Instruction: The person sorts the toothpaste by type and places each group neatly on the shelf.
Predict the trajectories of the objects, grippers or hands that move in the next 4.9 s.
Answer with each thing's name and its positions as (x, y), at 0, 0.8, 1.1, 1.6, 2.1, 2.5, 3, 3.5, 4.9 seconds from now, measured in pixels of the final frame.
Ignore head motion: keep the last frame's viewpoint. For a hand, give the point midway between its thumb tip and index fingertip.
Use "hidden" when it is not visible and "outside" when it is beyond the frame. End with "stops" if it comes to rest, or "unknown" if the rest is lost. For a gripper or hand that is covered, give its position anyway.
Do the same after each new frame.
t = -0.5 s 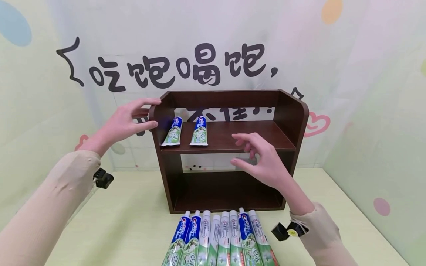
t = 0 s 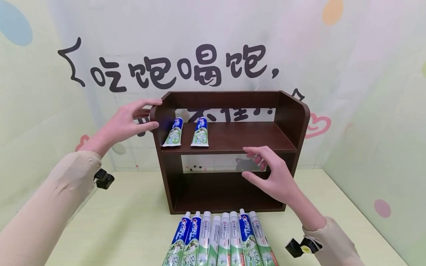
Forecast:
right hand: (236, 162) (245, 173) (246, 181) (249, 189) (250, 194) (251, 201) (251, 210) (251, 215) (252, 227)

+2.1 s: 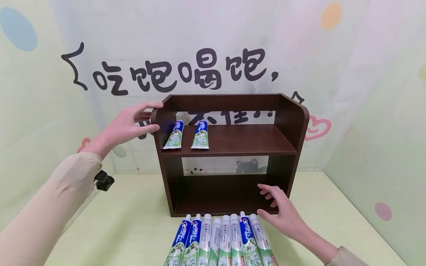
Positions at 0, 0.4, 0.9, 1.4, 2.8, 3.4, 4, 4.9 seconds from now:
right hand: (250, 196) (251, 203) (252, 212) (251, 218) (252, 229) (249, 235) stops

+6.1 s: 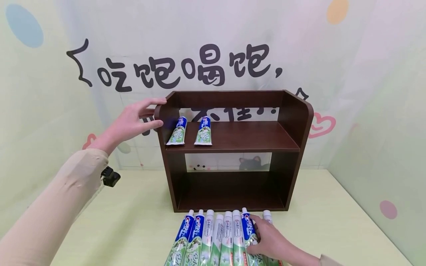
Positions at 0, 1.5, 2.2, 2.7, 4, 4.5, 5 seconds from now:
blue and green Crest toothpaste tube: (251, 239) (252, 240) (253, 232) (252, 224) (239, 142) (235, 122) (234, 109)
right hand: (239, 231) (240, 225) (241, 218) (239, 208) (234, 130) (229, 111) (228, 99)

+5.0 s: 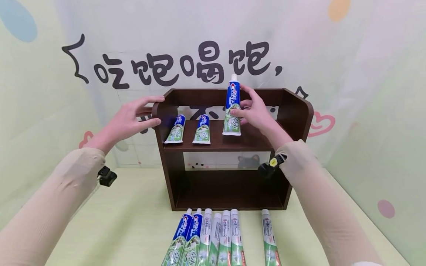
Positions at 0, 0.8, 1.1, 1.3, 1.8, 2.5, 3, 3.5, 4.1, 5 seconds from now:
blue and green Crest toothpaste tube: (233, 107) (228, 119) (231, 123) (231, 126) (230, 128) stops
right hand: (228, 98) (223, 111) (226, 115) (226, 118) (224, 122) (221, 126) (220, 127) (219, 127) (222, 124) (220, 104)

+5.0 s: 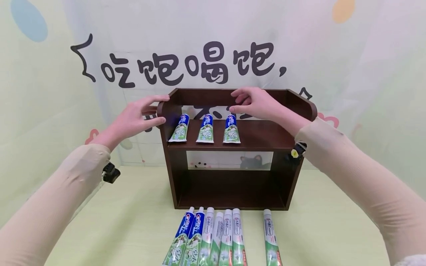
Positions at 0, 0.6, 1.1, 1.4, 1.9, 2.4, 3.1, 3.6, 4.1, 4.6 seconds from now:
right hand: (224, 104) (217, 111) (207, 123) (201, 132) (189, 149) (183, 167) (182, 182) (184, 192) (186, 197) (188, 204)

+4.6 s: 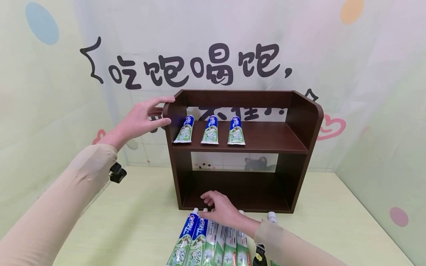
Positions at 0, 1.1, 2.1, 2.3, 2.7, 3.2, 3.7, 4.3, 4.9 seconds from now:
blue and green Crest toothpaste tube: (199, 239) (199, 239) (199, 239) (196, 242) (195, 244) (196, 236) (195, 234) stops
right hand: (193, 205) (194, 216) (195, 222) (195, 223) (194, 222) (192, 213) (192, 210) (192, 209) (191, 213)

